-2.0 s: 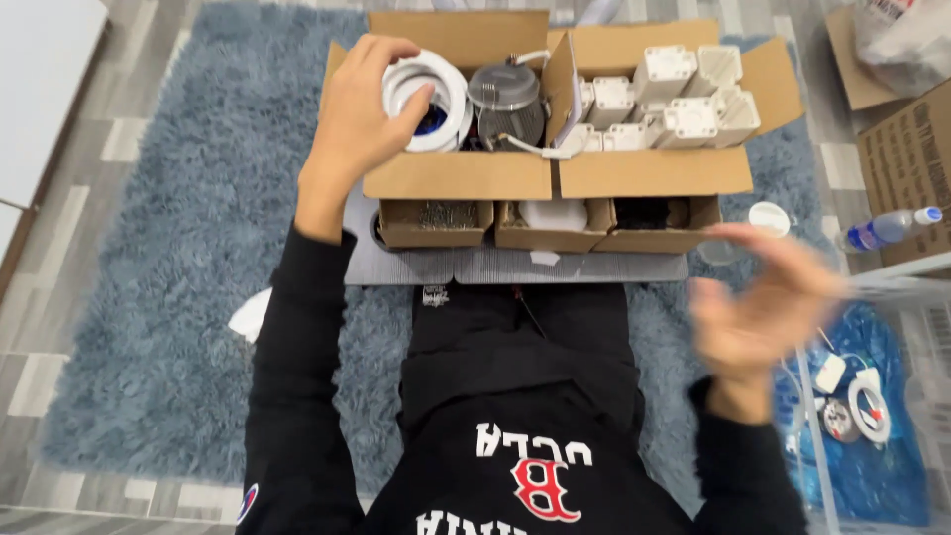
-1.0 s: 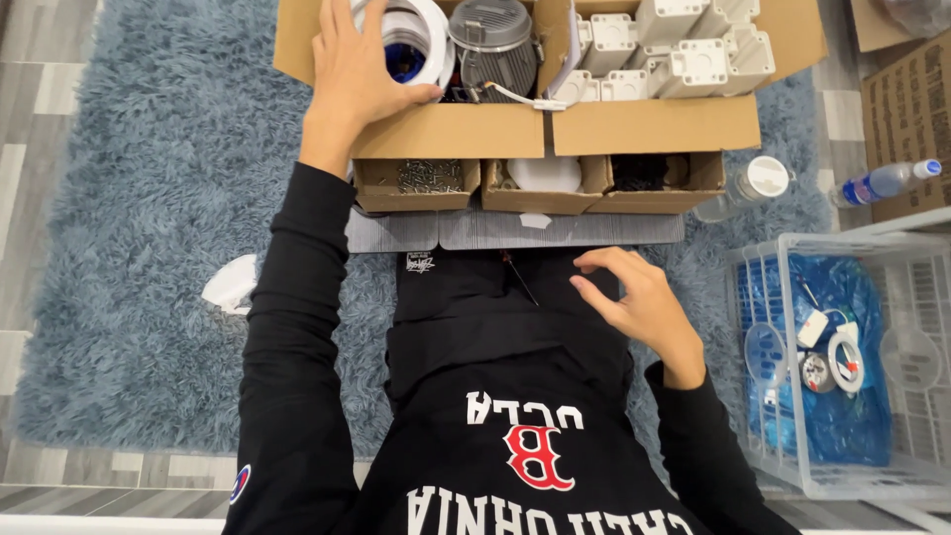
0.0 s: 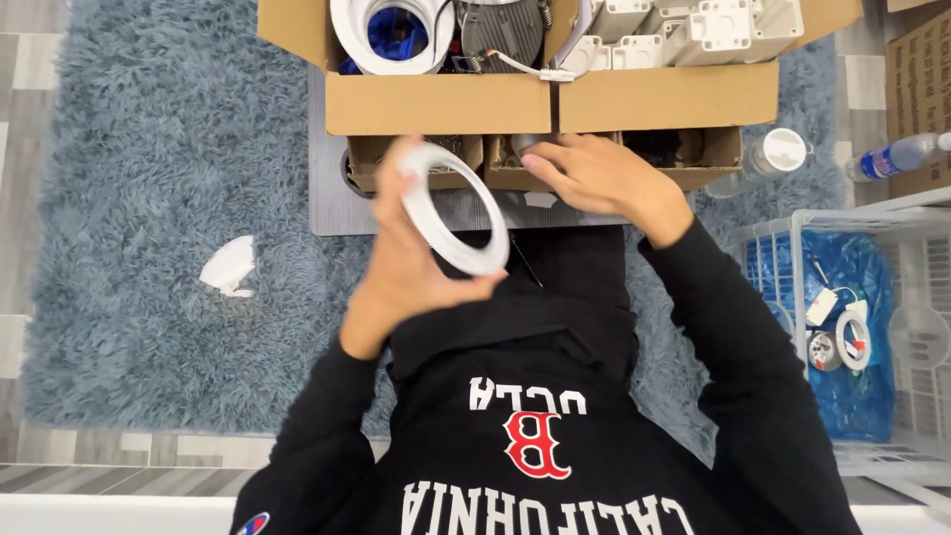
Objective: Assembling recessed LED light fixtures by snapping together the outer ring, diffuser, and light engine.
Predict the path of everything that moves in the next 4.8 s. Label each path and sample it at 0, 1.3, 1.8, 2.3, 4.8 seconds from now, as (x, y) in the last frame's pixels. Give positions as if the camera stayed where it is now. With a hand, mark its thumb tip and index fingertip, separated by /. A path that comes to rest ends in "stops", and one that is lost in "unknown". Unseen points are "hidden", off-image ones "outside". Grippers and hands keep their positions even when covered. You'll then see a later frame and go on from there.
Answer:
white outer ring: (453, 210) (488, 203) (500, 126) (499, 124) (501, 132)
frosted diffuser disc: (532, 147) (569, 152) (609, 151) (547, 164) (501, 129)
left hand: (500, 270)/(408, 165) (519, 264)/(439, 218) (523, 182)/(458, 140) (519, 215)/(503, 147) unknown
right hand: (533, 163)/(532, 162) (600, 147)/(604, 148) (638, 151)/(665, 126) (577, 168)/(592, 137) (522, 197)/(524, 185)

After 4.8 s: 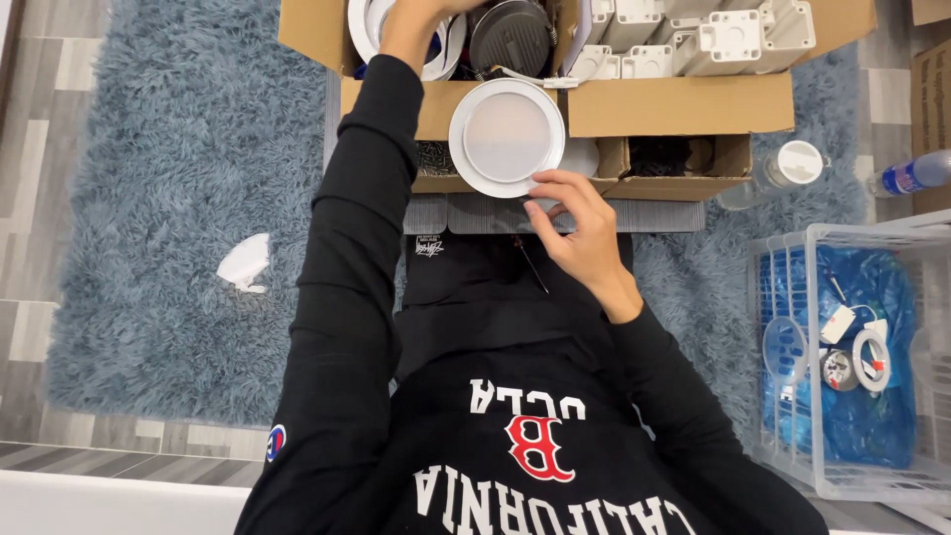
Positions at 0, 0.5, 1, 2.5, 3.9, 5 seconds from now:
white outer ring: (507, 138) (505, 135) (500, 119) (501, 130) (529, 130) (529, 139)
frosted diffuser disc: (507, 135) (505, 133) (500, 116) (503, 130) (530, 132) hidden
gray ribbed light engine: hidden hidden hidden (643, 165) (622, 144) (530, 134)
right hand: (526, 202)/(528, 190) (521, 192)/(524, 190) (520, 178)/(523, 172) (668, 192)/(652, 154) (663, 173)/(662, 134) (573, 133)/(568, 107)

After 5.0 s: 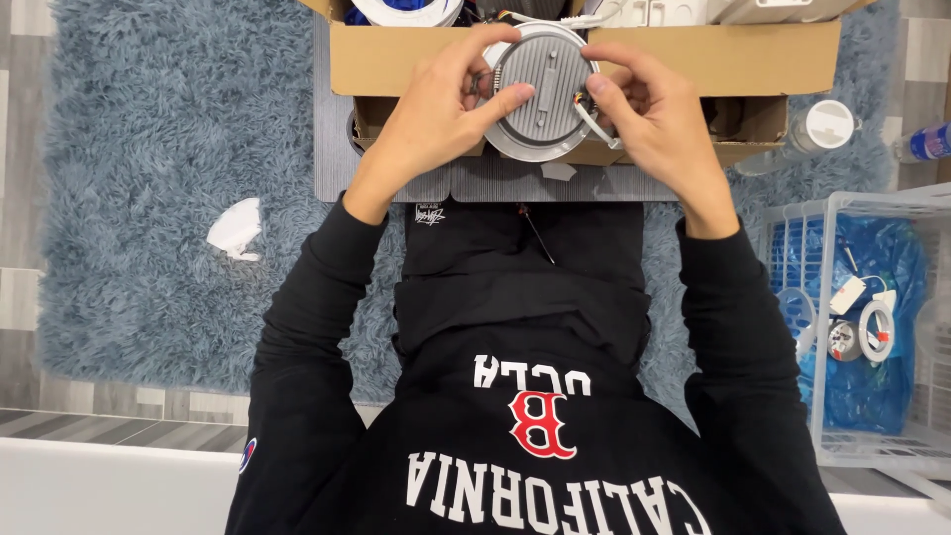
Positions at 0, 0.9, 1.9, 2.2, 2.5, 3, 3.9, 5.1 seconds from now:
white outer ring: (541, 94) (540, 96) (548, 91) (579, 105) (583, 192) (601, 242) (618, 244) (636, 251)
gray ribbed light engine: (542, 88) (540, 90) (548, 91) (571, 106) (561, 190) (586, 244) (602, 247) (632, 246)
left hand: (526, 97)/(519, 38) (527, 97)/(517, 46) (546, 143)/(572, 51) (570, 156)/(589, 62) (562, 253)/(577, 129) (584, 315)/(602, 190) (599, 307)/(620, 184) (646, 313)/(649, 189)
right hand: (591, 87)/(586, 55) (561, 106)/(577, 60) (555, 111)/(581, 62) (572, 120)/(617, 47) (644, 257)/(673, 119) (567, 339)/(640, 152) (587, 348)/(664, 155) (674, 298)/(655, 156)

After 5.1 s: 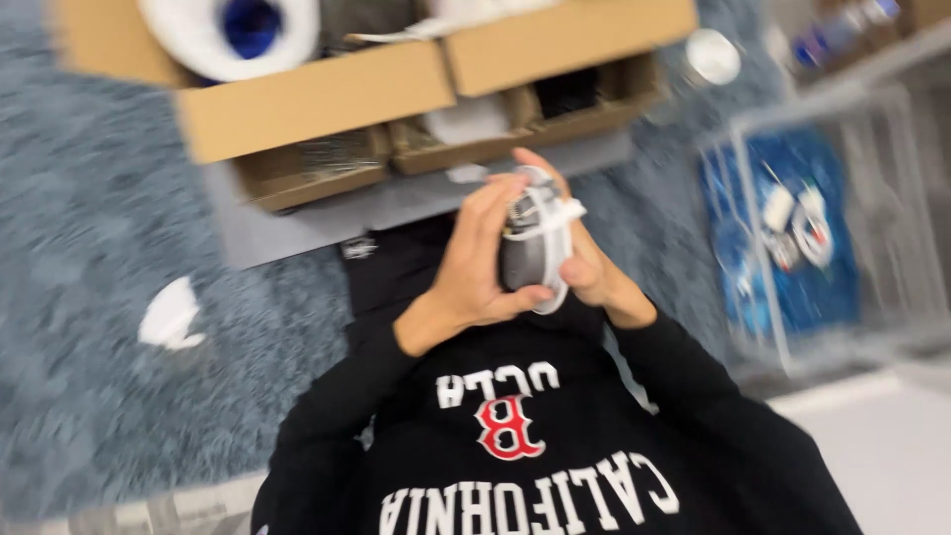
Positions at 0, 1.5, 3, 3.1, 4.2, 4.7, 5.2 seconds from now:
white outer ring: (545, 238) (742, 181) (713, 192) stops
glass jug with white lid: (701, 62) (701, 62) outside outside hidden hidden (660, 232)
left hand: (556, 300)/(522, 182) (460, 245)/(461, 210) (449, 244)/(444, 212) (450, 243)/(445, 211) (443, 229)/(435, 190) (433, 215)/(426, 168) (434, 212)/(425, 167)
right hand: (571, 280)/(525, 147) (714, 168)/(776, 153) outside outside unknown

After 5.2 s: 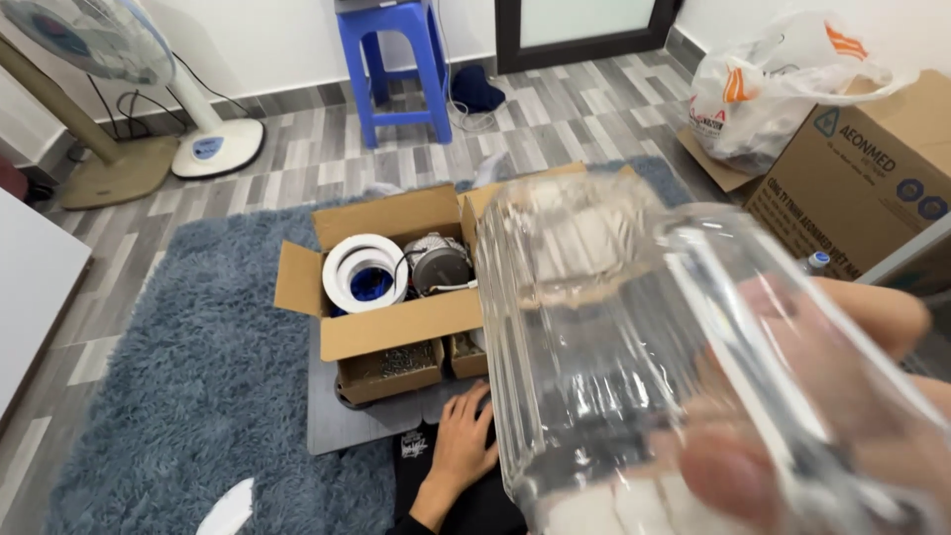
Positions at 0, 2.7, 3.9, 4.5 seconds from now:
white outer ring: (366, 273) hidden (424, 357) (430, 353)
frosted diffuser disc: (514, 372) (514, 372) (496, 368) (522, 349)
right hand: (683, 461)/(697, 412) (693, 392)/(727, 353) (502, 362)/(496, 364) (530, 337)/(516, 330)

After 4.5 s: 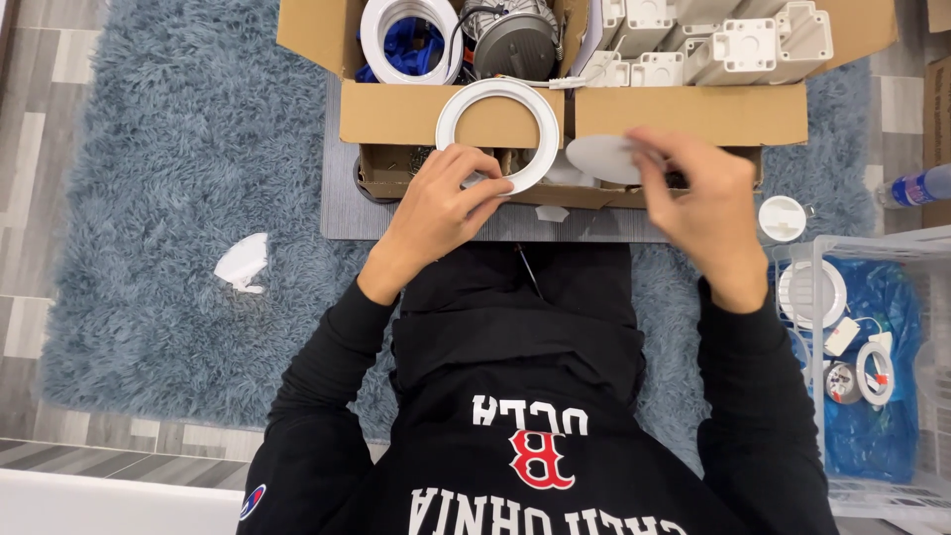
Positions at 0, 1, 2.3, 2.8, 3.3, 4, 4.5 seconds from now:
white outer ring: (498, 137) (497, 131) (501, 135) (502, 129) (504, 136) (517, 144) (520, 144)
frosted diffuser disc: (609, 159) (547, 168) (506, 134) (506, 132) (504, 138) (516, 145) (520, 144)
left hand: (501, 185)/(509, 185) (564, 224)/(560, 153) (523, 168)/(497, 116) (536, 164)/(541, 97) (540, 170)/(532, 103) (544, 184)/(527, 114) (545, 186)/(534, 120)
right hand: (640, 152)/(629, 137) (584, 167)/(588, 141) (580, 183)/(575, 165) (560, 162)/(563, 144) (556, 143)/(558, 120) (534, 52)/(525, 6) unknown

